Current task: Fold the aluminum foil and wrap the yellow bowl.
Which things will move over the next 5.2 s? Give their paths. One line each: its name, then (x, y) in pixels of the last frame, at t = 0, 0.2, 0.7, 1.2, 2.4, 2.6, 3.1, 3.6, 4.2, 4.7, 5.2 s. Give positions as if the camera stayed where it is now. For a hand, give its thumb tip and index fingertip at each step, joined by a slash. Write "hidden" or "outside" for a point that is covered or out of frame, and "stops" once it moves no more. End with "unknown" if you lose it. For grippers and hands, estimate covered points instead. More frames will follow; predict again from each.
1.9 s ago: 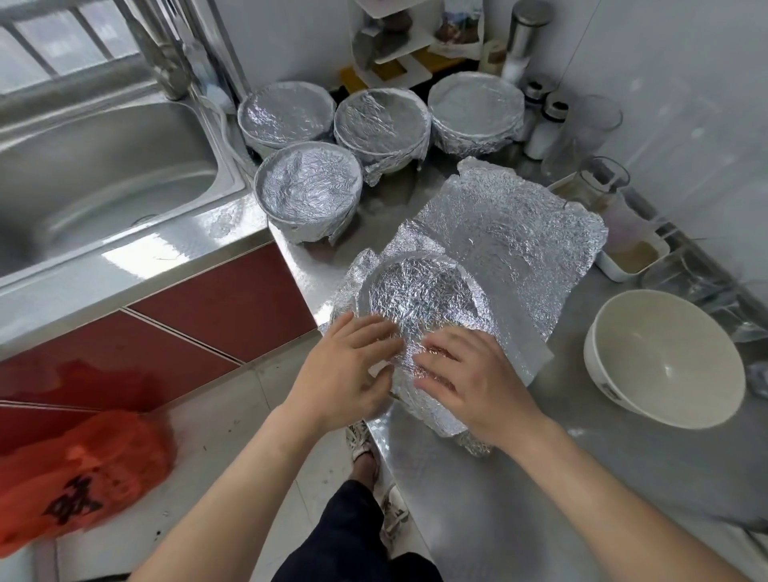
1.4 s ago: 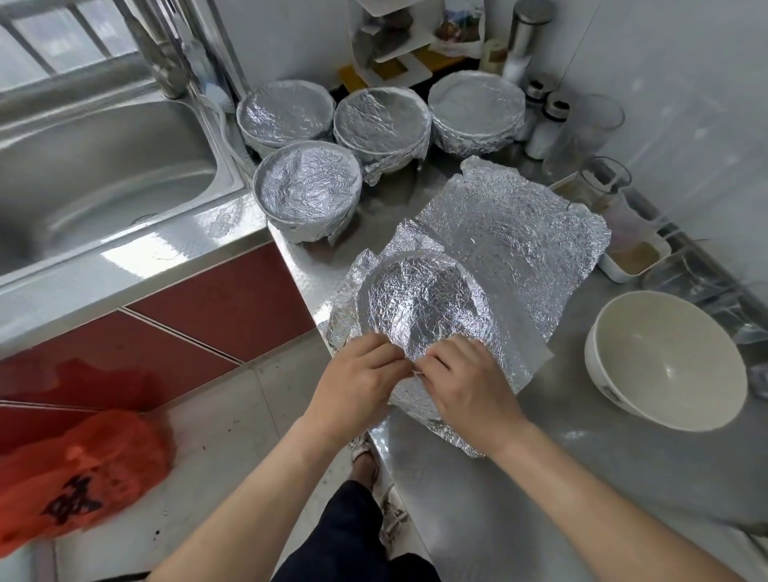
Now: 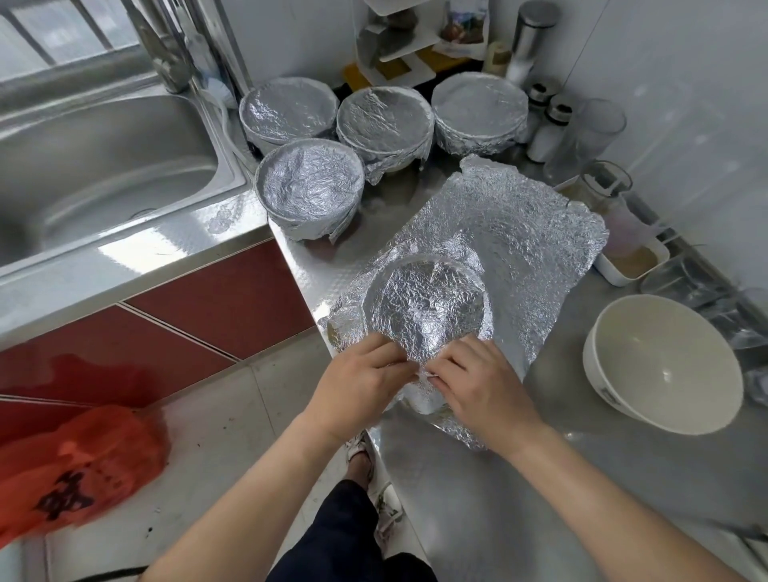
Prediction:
foil-covered bowl: (426, 314) (429, 313) (442, 319) (445, 319) (451, 322) (456, 321) (463, 315) (442, 320) (440, 322) (442, 320) (440, 339)
left hand: (416, 368)/(415, 365) (411, 356)/(414, 359) (397, 367)/(406, 352) (423, 377)/(422, 370) (418, 376)/(426, 370) (408, 372)/(425, 369) (429, 369)/(429, 358) (395, 354)/(402, 357) (437, 382)/(435, 371) (437, 365)/(435, 374) (486, 378)/(474, 355)
right hand: (435, 373)/(434, 371) (443, 366)/(439, 373) (414, 361)/(410, 356) (429, 386)/(438, 380) (446, 389)/(454, 379) (443, 388)/(451, 384) (446, 371)/(446, 373) (409, 374)/(408, 374) (442, 386)/(447, 380) (471, 367)/(459, 374) (525, 375)/(502, 347)

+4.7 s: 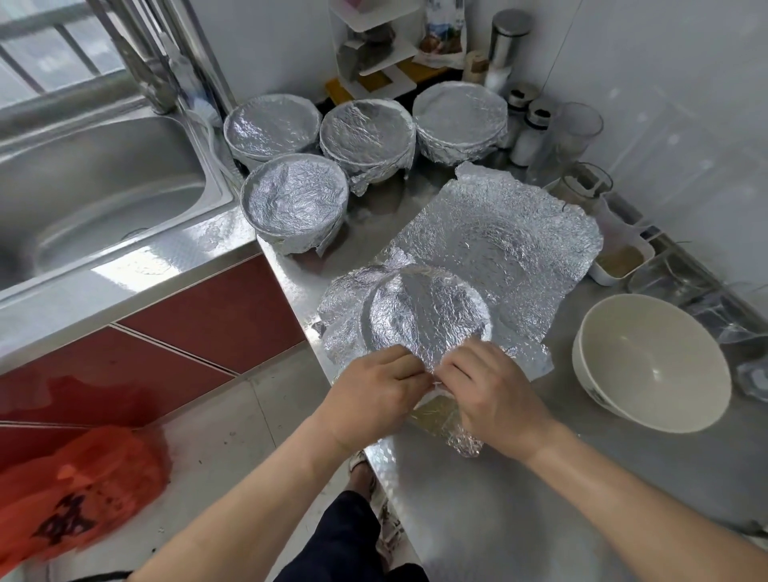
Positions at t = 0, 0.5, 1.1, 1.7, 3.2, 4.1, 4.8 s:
foil-covered bowl: (427, 329) (427, 347) (429, 350) (426, 350) (429, 385) stops
left hand: (424, 373)/(423, 382) (473, 385)/(461, 362) (383, 317)/(381, 293) (374, 306)/(373, 303) (407, 319)/(408, 313) (401, 317)/(403, 312) (421, 316)/(421, 308)
right hand: (458, 374)/(447, 382) (512, 380)/(488, 352) (493, 337)/(498, 324) (491, 331)/(490, 328) (454, 322)/(460, 298) (438, 315)/(430, 322) (443, 314)/(436, 320)

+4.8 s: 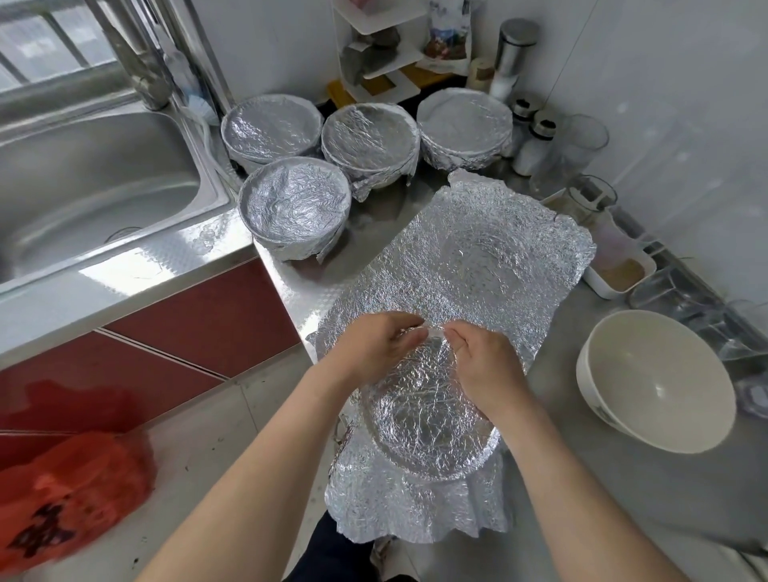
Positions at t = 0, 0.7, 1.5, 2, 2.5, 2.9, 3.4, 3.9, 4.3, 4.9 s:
foil-covered bowl: (430, 403) (432, 397) (431, 394) (413, 358) (183, 398) (252, 384) (379, 360) (422, 375) (429, 374) (432, 379)
left hand: (427, 330)/(425, 321) (425, 319)/(424, 302) (381, 348)/(395, 314) (317, 322)/(314, 285) (51, 388)/(66, 349) (145, 376)/(126, 339) (298, 318)/(304, 312) (361, 346)/(364, 337) (378, 339)/(375, 311) (367, 350)/(377, 312)
right hand: (448, 328)/(440, 333) (478, 334)/(469, 351) (456, 326)/(454, 348) (472, 286)/(461, 317) (224, 289)/(223, 323) (311, 276)/(302, 307) (457, 299)/(443, 338) (490, 335)/(475, 359) (455, 313)/(453, 322) (453, 312)/(444, 323)

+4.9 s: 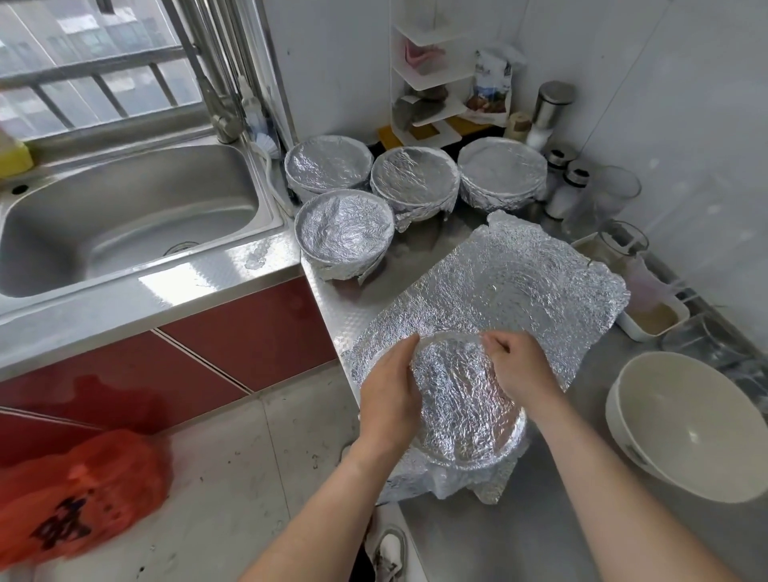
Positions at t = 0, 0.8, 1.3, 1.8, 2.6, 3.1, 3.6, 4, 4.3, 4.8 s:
left hand: (402, 367)/(412, 332) (438, 375)/(447, 331) (429, 359)/(443, 331) (429, 375)/(436, 342) (461, 381)/(452, 336) (454, 385)/(444, 342) (444, 384)/(437, 348) (446, 381)/(441, 345) (447, 382)/(444, 345) (405, 380)/(404, 349)
right hand: (485, 339)/(475, 348) (494, 366)/(495, 334) (480, 343)/(475, 361) (455, 339)/(452, 339) (496, 345)/(500, 338) (490, 338)/(482, 343) (476, 330)/(466, 340) (455, 325)/(450, 330) (457, 335)/(462, 358) (481, 340)/(471, 331)

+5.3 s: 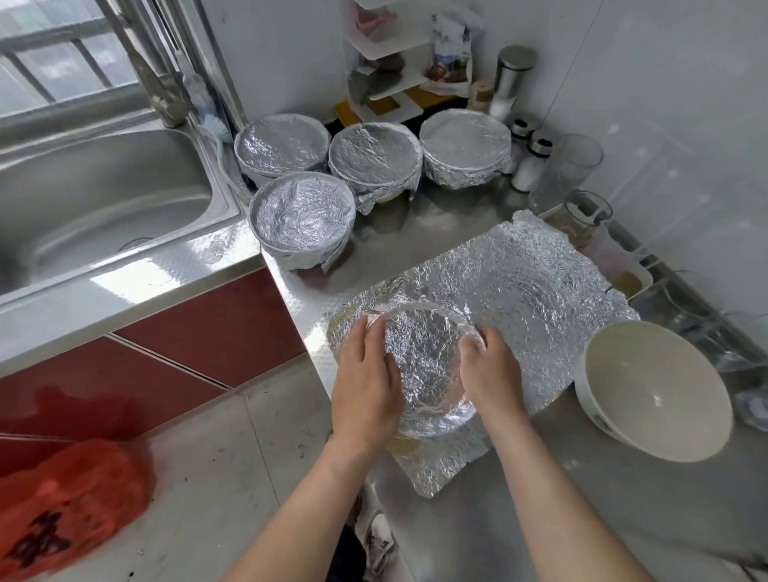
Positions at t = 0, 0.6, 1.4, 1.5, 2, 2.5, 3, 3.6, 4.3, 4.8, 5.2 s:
foil-covered bowl: (420, 368) (423, 370) (424, 380) (416, 383) (418, 384) (419, 385) (418, 385) (416, 392) (418, 395) (424, 373) (424, 384)
left hand: (386, 354)/(379, 319) (427, 365)/(411, 327) (394, 328)/(404, 304) (400, 334)/(405, 308) (424, 365)/(406, 329) (416, 361)/(402, 326) (405, 315)/(407, 312) (409, 316)/(407, 291) (404, 315)/(396, 337) (375, 339)/(363, 313) (365, 348)/(366, 327)
right hand: (468, 330)/(470, 322) (455, 309)/(448, 328) (472, 322)/(469, 312) (469, 330)/(465, 322) (433, 295)/(432, 324) (433, 297)/(430, 323) (425, 300)/(429, 322) (406, 305)/(399, 299) (423, 321)/(424, 338) (462, 318)/(465, 310) (461, 328)/(453, 347)

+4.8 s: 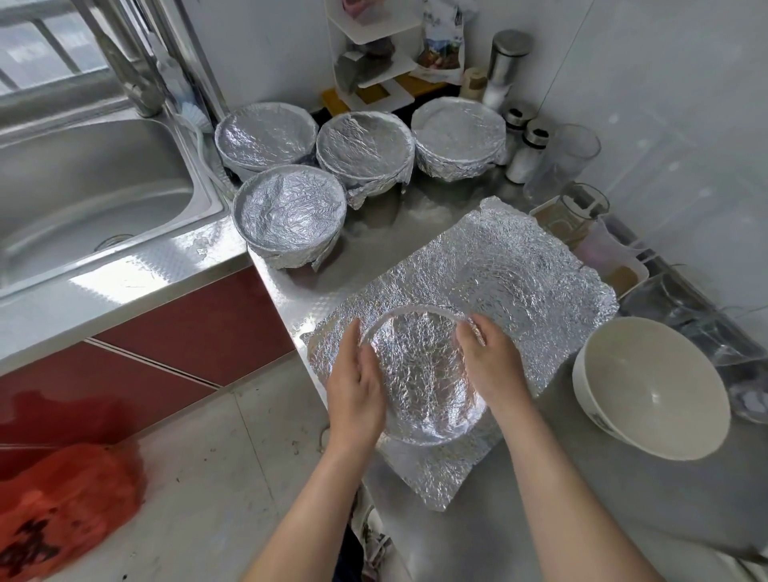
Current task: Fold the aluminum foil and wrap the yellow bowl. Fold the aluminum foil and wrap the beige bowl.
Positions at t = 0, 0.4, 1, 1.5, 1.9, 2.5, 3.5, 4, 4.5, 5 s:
foil-covered bowl: (421, 376) (421, 389) (428, 414) (430, 416) (428, 425) (439, 365) (394, 215) (388, 222) (381, 229) (381, 229)
crinkled aluminum foil sheet: (470, 322) (470, 322) (470, 322) (470, 322) (470, 322) (470, 322) (470, 322) (452, 320) (482, 388) (453, 338)
left hand: (369, 343)/(356, 315) (359, 352)/(360, 329) (368, 367)/(370, 343) (367, 368)/(369, 345) (383, 378)/(359, 339) (369, 342)/(347, 309) (343, 220)/(345, 216) (360, 304)/(351, 299) (405, 341)/(404, 347) (327, 313)/(326, 320)
right hand: (459, 319)/(462, 309) (458, 329)/(450, 349) (460, 347)/(451, 326) (439, 336)/(427, 349) (456, 342)/(447, 324) (506, 327)/(490, 353) (452, 221)/(438, 227) (444, 217)/(432, 220) (516, 329)/(521, 295) (506, 327)/(551, 298)

